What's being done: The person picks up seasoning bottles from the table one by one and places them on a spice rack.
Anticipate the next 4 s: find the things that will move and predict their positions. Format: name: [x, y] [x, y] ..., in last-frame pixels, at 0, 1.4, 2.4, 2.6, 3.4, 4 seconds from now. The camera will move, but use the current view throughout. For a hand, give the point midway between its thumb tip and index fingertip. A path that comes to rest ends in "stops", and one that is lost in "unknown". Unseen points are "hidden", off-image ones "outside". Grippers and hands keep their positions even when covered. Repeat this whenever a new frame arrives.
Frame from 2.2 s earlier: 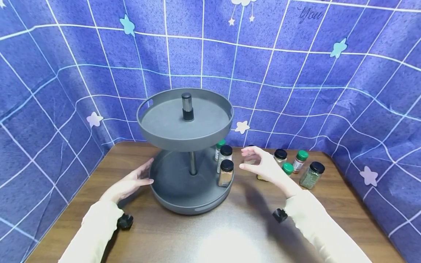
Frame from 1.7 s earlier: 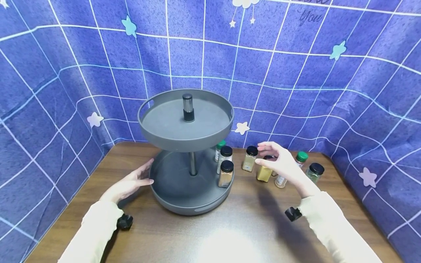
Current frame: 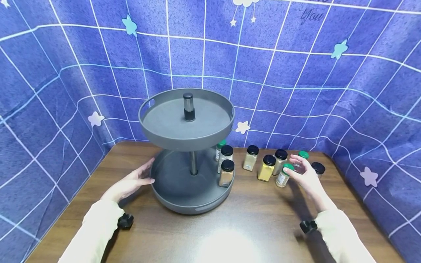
small green-capped seasoning bottle with white label: [284, 175] [284, 175] [282, 174] [280, 173] [268, 169] [252, 167]
right hand: [284, 162] [282, 170] [280, 168] [278, 166] [265, 162] [250, 161]

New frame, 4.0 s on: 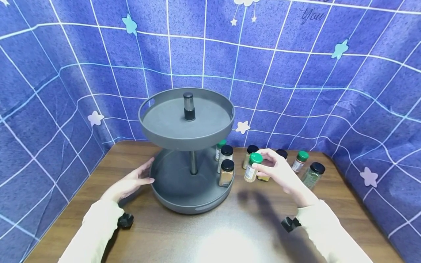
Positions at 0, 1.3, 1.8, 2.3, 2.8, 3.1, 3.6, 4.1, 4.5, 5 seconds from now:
small green-capped seasoning bottle with white label: [253, 167] [224, 177] [223, 178] [222, 182] [223, 185] [222, 185] [222, 184] stops
right hand: [250, 161] [220, 170] [219, 173] [218, 178] [219, 180] [217, 181] [220, 178] [230, 174] [234, 176] [231, 184]

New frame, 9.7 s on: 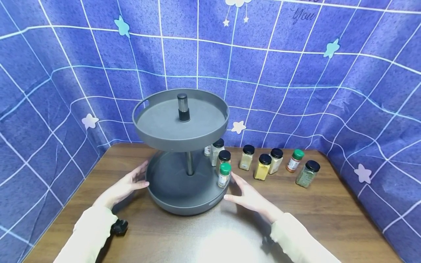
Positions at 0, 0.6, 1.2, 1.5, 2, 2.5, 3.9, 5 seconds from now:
right hand: [224, 183] [223, 191] [222, 190] [222, 188] [223, 181] [222, 175] [223, 178] [222, 183]

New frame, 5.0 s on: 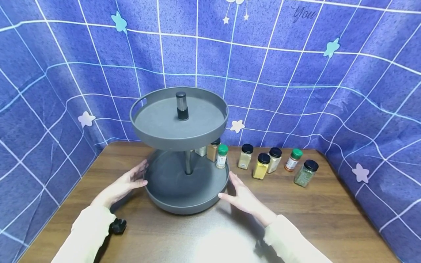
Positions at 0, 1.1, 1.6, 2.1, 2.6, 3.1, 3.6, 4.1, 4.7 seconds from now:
right hand: [221, 182] [221, 169] [222, 168] [235, 162] [262, 152] [292, 148] [310, 156] [310, 165] [304, 169]

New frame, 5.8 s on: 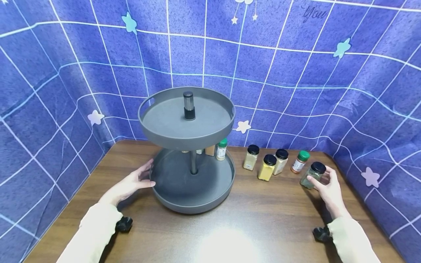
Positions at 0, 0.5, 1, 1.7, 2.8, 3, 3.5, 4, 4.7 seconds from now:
black-lidded jar of green herbs: [313, 175] [314, 174] [313, 166] [300, 149] [265, 136] [259, 138] [246, 140] [238, 143] [228, 151]
right hand: [310, 172] [311, 170] [310, 162] [298, 144] [261, 131] [255, 133] [242, 136] [234, 139] [225, 147]

